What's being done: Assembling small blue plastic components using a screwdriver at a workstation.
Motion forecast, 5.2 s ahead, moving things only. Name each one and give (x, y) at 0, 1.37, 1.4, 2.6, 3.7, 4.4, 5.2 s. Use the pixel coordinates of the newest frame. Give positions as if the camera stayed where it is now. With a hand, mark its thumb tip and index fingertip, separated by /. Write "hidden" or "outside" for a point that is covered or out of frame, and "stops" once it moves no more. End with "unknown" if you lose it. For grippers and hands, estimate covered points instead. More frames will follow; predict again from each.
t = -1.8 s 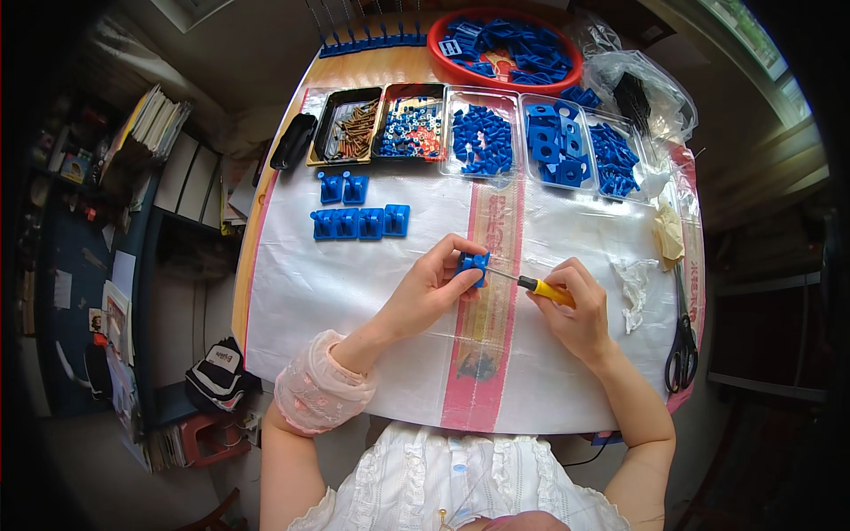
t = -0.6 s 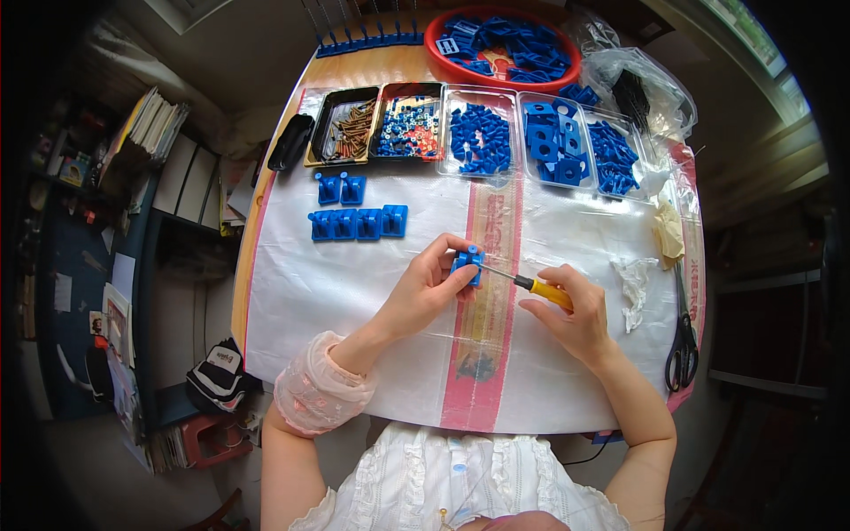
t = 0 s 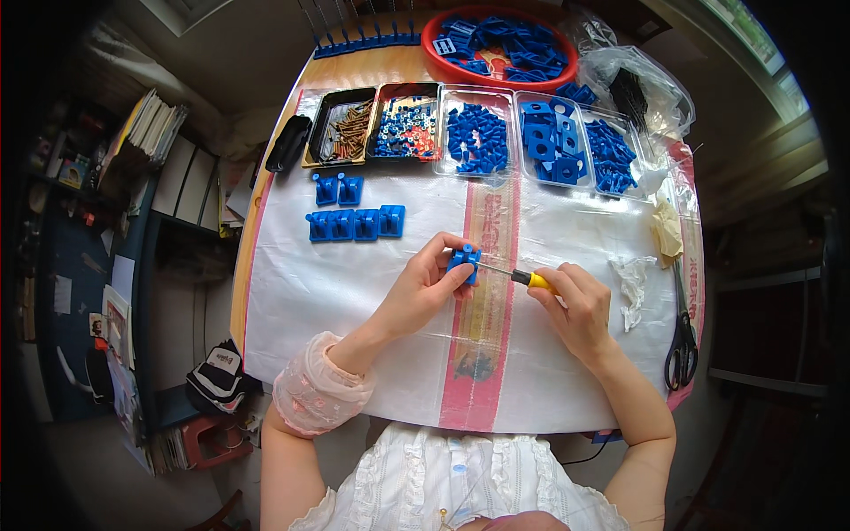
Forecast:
yellow-handled screwdriver: (530, 279) (529, 284) (529, 284) (527, 283) (531, 286) (532, 285) (559, 253)
right hand: (531, 290)/(541, 275) (527, 298)/(543, 281) (528, 297)/(543, 279) (528, 295)/(541, 281) (531, 295)/(539, 282) (529, 294)/(537, 277) (562, 264)/(567, 252)

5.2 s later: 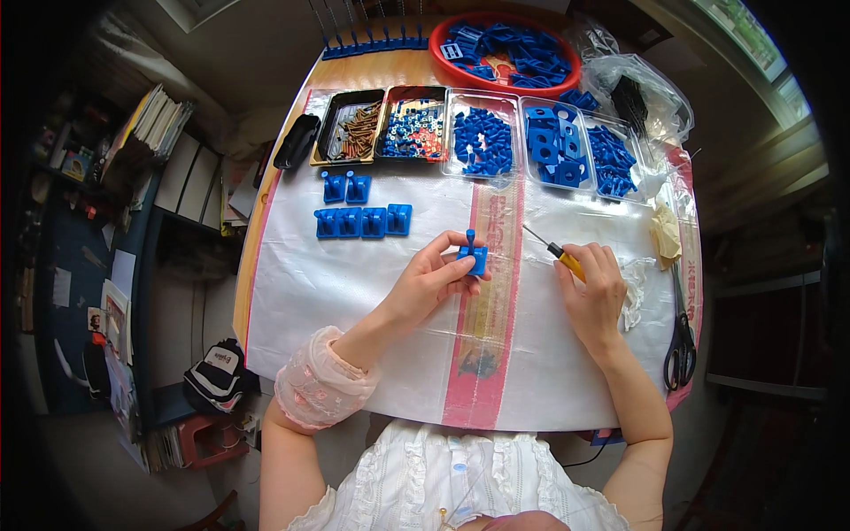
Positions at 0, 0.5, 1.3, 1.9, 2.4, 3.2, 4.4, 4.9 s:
blue plastic assembly: (471, 259) (494, 298) (503, 305) (505, 303) (505, 307) (503, 298) (488, 303) (504, 312)
left hand: (469, 258)/(480, 247) (498, 314)/(506, 285) (504, 336)/(508, 287) (503, 333)/(510, 284) (507, 338)/(510, 286) (501, 300)/(512, 283) (485, 280)/(500, 280) (503, 302)/(508, 294)
right hand: (563, 265)/(568, 252) (520, 309)/(526, 289) (515, 317)/(513, 303) (512, 317)/(512, 300) (513, 315)/(516, 302) (521, 310)/(519, 295) (515, 313)/(512, 294) (511, 321)/(513, 303)

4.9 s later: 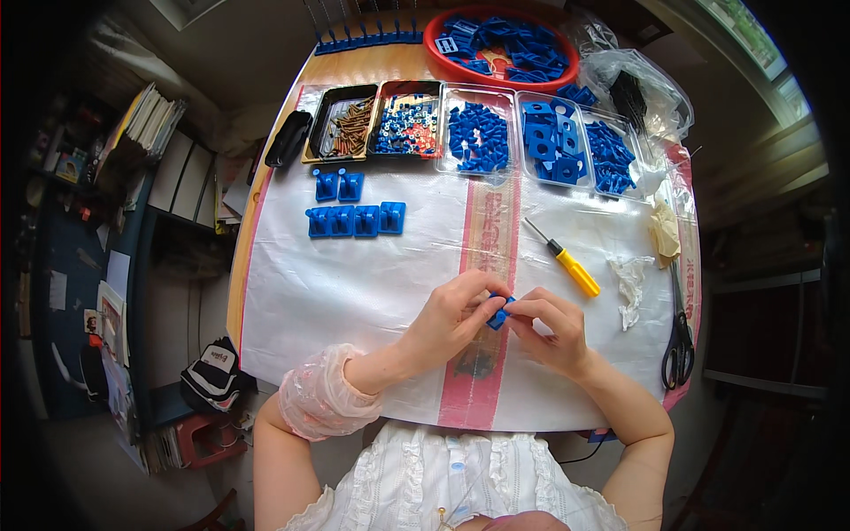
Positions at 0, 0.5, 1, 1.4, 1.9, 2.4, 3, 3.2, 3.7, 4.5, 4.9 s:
blue plastic assembly: (501, 312) (503, 313) (500, 308) (420, 252) (419, 223) stops
blue plastic assembly: (325, 186) (325, 186) (325, 186) (325, 186) (325, 186) (325, 186) (325, 186) (327, 185) (319, 176) (385, 289) (385, 289)
blue plastic assembly: (349, 186) (349, 186) (349, 186) (349, 186) (349, 186) (349, 186) (349, 186) (352, 188) (344, 168) (411, 298) (411, 298)
left hand: (500, 302)/(505, 294) (501, 304)/(509, 298) (498, 313)/(507, 300) (420, 255)/(418, 245) (415, 221)/(410, 214) (418, 217)/(414, 202) (325, 182)/(318, 164) (343, 188)/(340, 167) (336, 170)/(338, 161) (344, 255)/(332, 219) (342, 241)/(339, 201)

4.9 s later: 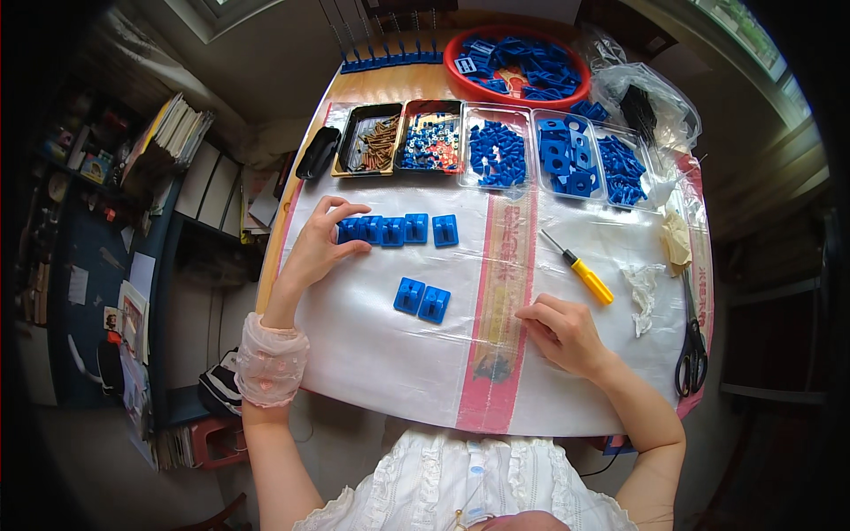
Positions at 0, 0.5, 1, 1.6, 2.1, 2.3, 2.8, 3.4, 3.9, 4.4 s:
blue plastic assembly: (445, 230) (445, 230) (445, 230) (445, 230) (445, 230) (445, 230) (451, 226) (447, 211) stops
blue plastic assembly: (409, 296) (409, 296) (409, 296) (409, 296) (409, 296) (409, 296) (409, 296) (409, 296) (409, 270) (405, 242)
blue plastic assembly: (434, 304) (434, 304) (434, 304) (434, 304) (434, 304) (434, 304) (434, 304) (434, 304) (432, 261) (437, 242)
blue plastic assembly: (348, 231) (357, 205) stops
blue plastic assembly: (371, 231) (379, 207) stops
blue plastic assembly: (393, 232) (393, 232) (393, 232) (402, 225) (404, 205) stops
blue plastic assembly: (416, 228) (416, 228) (416, 228) (425, 228) (423, 211) stops
left hand: (369, 250)/(367, 213) (374, 226)/(376, 194) (390, 247)/(385, 198) (417, 240)/(420, 209) (419, 208)/(418, 198) (419, 208)/(417, 193) (452, 224)/(451, 213) (429, 313)/(439, 283) (430, 267)/(433, 257) (434, 246)/(438, 238)
right hand: (529, 322)/(525, 316) (530, 321)/(524, 316) (529, 322)/(524, 315) (529, 321)/(525, 317) (529, 321)/(524, 316) (529, 322)/(525, 315) (529, 322)/(524, 316) (529, 322)/(525, 316) (531, 323)/(526, 316) (568, 287)/(567, 274)

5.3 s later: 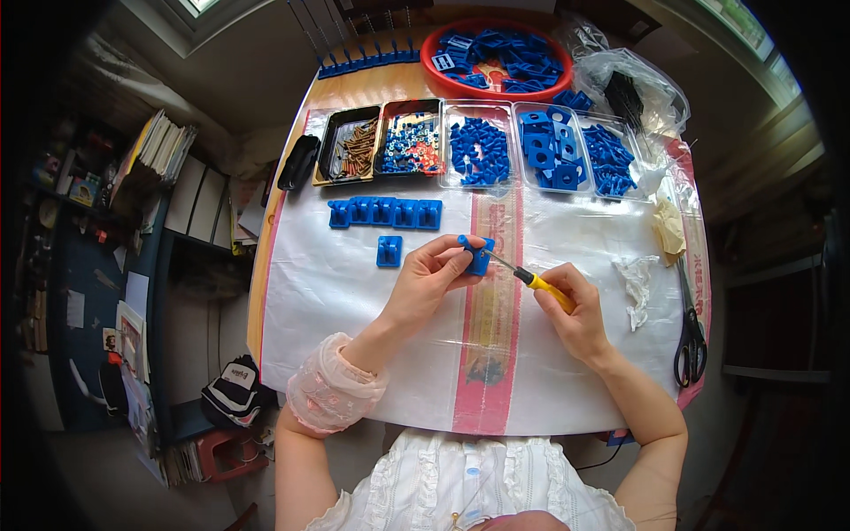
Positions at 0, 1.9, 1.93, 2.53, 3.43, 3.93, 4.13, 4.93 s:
yellow-handled screwdriver: (533, 280) (531, 290) (531, 290) (535, 292) stops
blue plastic assembly: (477, 255) (475, 263) (475, 263) (477, 266) stops
left hand: (466, 255)/(479, 236) (469, 256)/(483, 254) (469, 256)/(483, 254) (472, 259)/(490, 258) (470, 257)/(492, 263) stops
right hand: (538, 292)/(545, 285) (534, 301)/(542, 296) (533, 302)/(541, 296) (533, 301)/(543, 293) (536, 305)/(537, 292) (531, 307)/(537, 294) stops

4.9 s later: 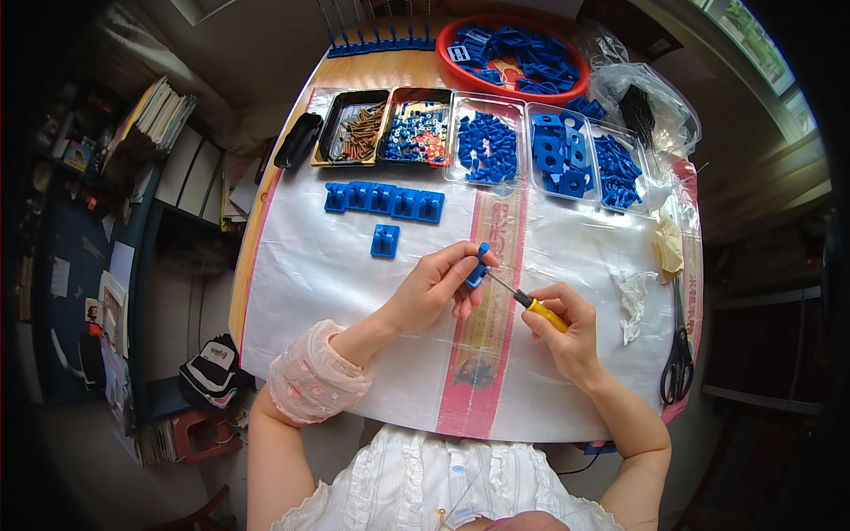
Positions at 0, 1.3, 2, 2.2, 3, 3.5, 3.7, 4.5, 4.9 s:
blue plastic assembly: (477, 269) hidden (477, 266) (479, 269) (478, 269) (437, 242) (433, 247) stops

